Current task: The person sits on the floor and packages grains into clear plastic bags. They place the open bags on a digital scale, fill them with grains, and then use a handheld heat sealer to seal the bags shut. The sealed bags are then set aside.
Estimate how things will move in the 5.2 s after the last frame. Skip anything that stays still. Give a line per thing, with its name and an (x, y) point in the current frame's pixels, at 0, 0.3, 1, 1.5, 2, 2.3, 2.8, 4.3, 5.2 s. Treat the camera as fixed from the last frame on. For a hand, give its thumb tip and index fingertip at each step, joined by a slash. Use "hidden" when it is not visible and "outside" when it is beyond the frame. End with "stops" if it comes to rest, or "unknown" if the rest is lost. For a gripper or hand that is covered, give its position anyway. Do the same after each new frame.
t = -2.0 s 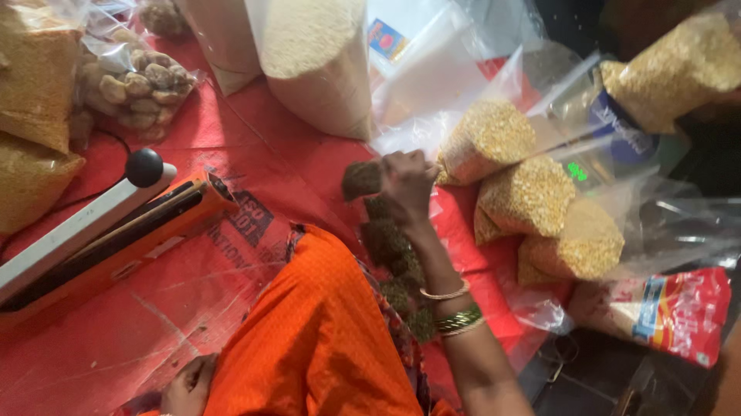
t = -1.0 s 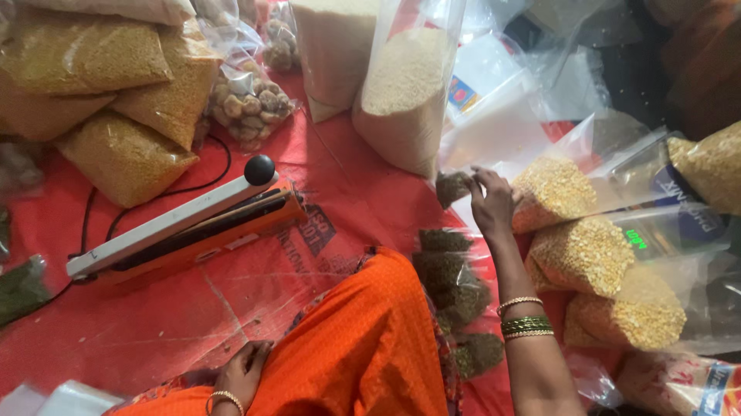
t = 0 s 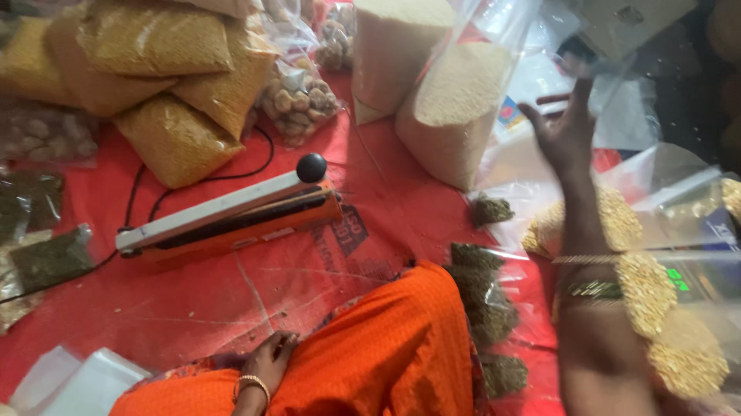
clear plastic bag of cream-colored grain: (455, 110) (455, 110) (458, 120) (451, 106) (456, 103) (457, 98) (464, 115) (220, 320) (194, 338)
orange and white heat sealer with black knob: (229, 215) (229, 215) (252, 218) (236, 216) (227, 201) stops
left hand: (293, 337)/(293, 338) (299, 338)/(298, 335) (342, 237)/(277, 241) (330, 211)/(270, 234) (400, 141)/(356, 117) (450, 46)/outside (451, 55)/(450, 70) (100, 378)/(134, 362) (174, 294)/(166, 275)
right hand: (519, 106)/(575, 66) (520, 51)/(534, 0) (510, 101)/(503, 95) (533, 76)/(513, 93) (566, 111)/(540, 126) (546, 124)/(523, 151) (555, 135)/(525, 157) (311, 270)/(337, 280) (323, 259)/(315, 262)

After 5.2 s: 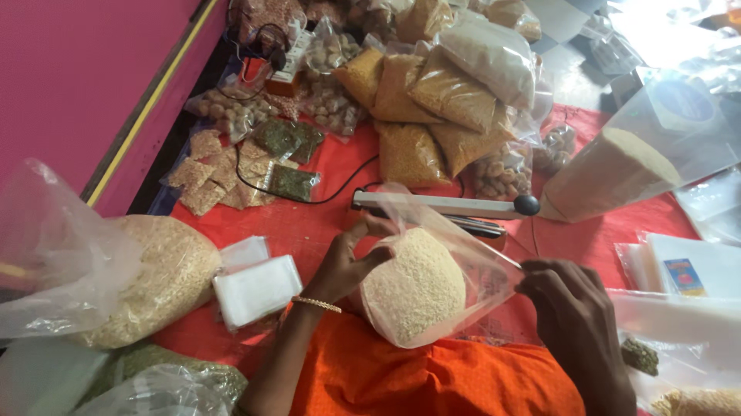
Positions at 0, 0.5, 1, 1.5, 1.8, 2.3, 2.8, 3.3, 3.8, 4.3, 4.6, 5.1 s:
left hand: (394, 249)/(394, 234) (375, 233)/(373, 228) (368, 288)/(367, 211) (371, 249)/(367, 241) (365, 268)/(358, 228) (360, 260)/(362, 235) (370, 251)/(372, 248) (352, 231)/(351, 232) (357, 257)/(354, 236) (355, 254)/(358, 252) (336, 246)/(335, 255) (344, 228)/(348, 229)
right hand: (527, 289)/(527, 287) (539, 294)/(490, 264) (494, 318)/(512, 258) (491, 287)/(484, 277) (529, 303)/(515, 254) (456, 282)/(469, 279) (455, 270)/(454, 274) (473, 260)/(483, 260) (486, 306)/(498, 258) (481, 278)/(477, 282) (488, 290)/(487, 296) (500, 268)/(490, 270)

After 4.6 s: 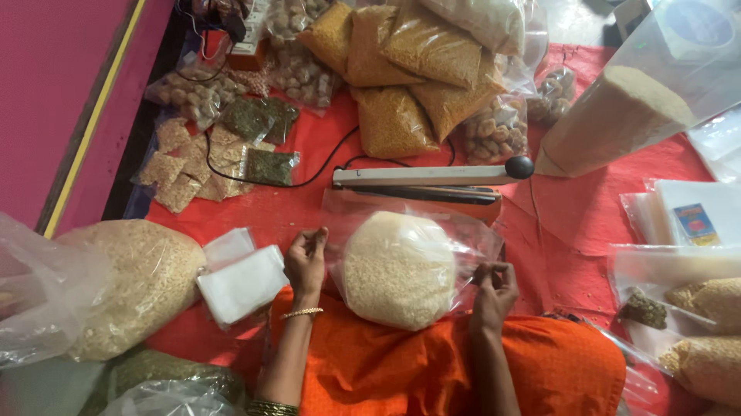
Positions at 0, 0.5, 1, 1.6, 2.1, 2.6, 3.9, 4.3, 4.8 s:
clear plastic bag of cream-colored grain: (397, 268) (398, 266) (398, 269) (401, 270) (404, 269) (422, 247) (421, 266) (429, 268) (411, 271)
left hand: (323, 229)/(324, 237) (329, 210)/(334, 210) (318, 211)/(321, 213) (313, 202)/(322, 219) (343, 205)/(334, 215) (359, 197)/(361, 199) (373, 202)/(368, 216) (394, 192)/(387, 200) (357, 194)/(350, 202)
right hand: (486, 258)/(485, 264) (495, 236)/(486, 238) (507, 243)/(499, 247) (507, 235)/(490, 246) (497, 230)/(492, 239) (493, 207)/(490, 203) (493, 242)/(495, 240) (509, 254)/(511, 258) (477, 219)/(477, 231)

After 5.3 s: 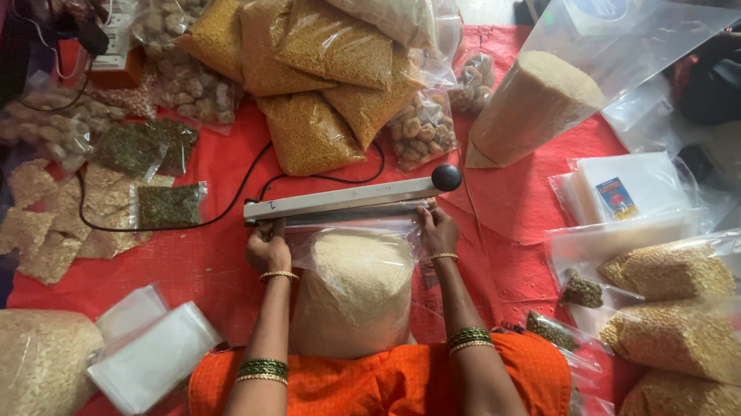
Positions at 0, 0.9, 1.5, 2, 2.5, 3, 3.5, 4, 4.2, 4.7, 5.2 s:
clear plastic bag of cream-colored grain: (354, 287) (356, 289) (359, 293) (362, 292) (374, 292) (370, 289) (363, 277) (355, 284) (359, 285) (361, 278) (362, 276)
left hand: (281, 217)/(275, 225) (282, 220)/(277, 229) (278, 226)/(276, 231) (267, 232)/(264, 236) (382, 239)/(370, 225) (375, 234)/(360, 224) (351, 220)/(325, 216) (310, 217)/(304, 219) (329, 216)/(332, 212) (290, 221)/(291, 223) (309, 221)/(311, 217)
right hand: (419, 206)/(421, 218) (421, 205)/(432, 214) (426, 186)/(424, 180) (435, 169)/(437, 172) (436, 165)/(439, 171) (434, 164)/(431, 170) (460, 159)/(446, 167) (382, 214)/(392, 209) (389, 220)/(368, 207) (437, 223)/(430, 203) (438, 175)/(444, 157)

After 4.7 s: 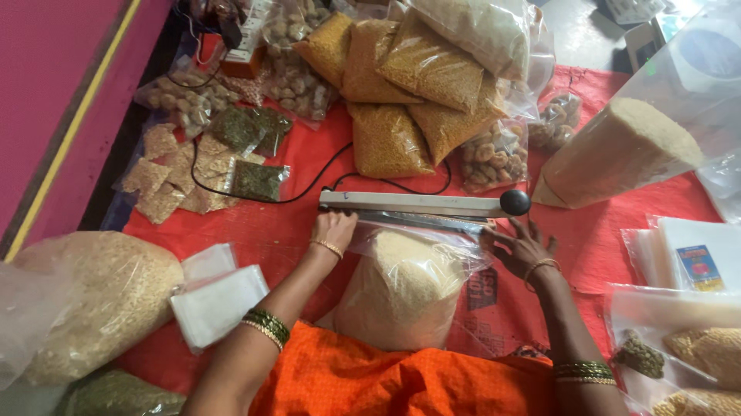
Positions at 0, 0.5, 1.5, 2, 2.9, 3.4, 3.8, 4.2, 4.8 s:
left hand: (350, 218)/(350, 220) (367, 222)/(369, 218) (335, 221)/(349, 208) (367, 210)/(367, 196) (330, 220)/(327, 226) (352, 219)/(333, 218) (367, 203)/(348, 213) (344, 204)/(349, 217) (347, 211)/(345, 214)
right hand: (489, 252)/(486, 230) (503, 202)/(513, 185) (504, 197)/(503, 170) (492, 183)/(490, 156) (497, 191)/(496, 167) (502, 196)/(501, 171) (492, 186)/(489, 162) (492, 191)/(491, 165) (513, 197)/(509, 177)

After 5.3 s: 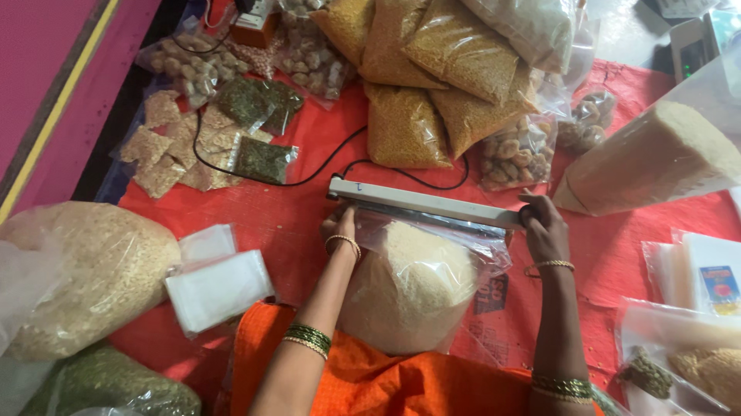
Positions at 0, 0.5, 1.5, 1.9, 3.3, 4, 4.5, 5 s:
clear plastic bag of cream-colored grain: (409, 284) (403, 290) (406, 283) (408, 281) (415, 319) (229, 93) (305, 82) (306, 83)
left hand: (353, 200)/(353, 202) (339, 205)/(347, 210) (374, 208)/(368, 209) (367, 207)/(354, 221) (358, 301)/(353, 328) (144, 124)/(178, 148) (268, 78)/(276, 84) (374, 273)/(372, 270)
right hand: (528, 212)/(523, 196) (515, 203)/(505, 192) (544, 212)/(541, 213) (477, 238)/(482, 271) (475, 323)/(473, 336) (386, 83)/(393, 114) (370, 71)/(369, 82) (512, 189)/(517, 184)

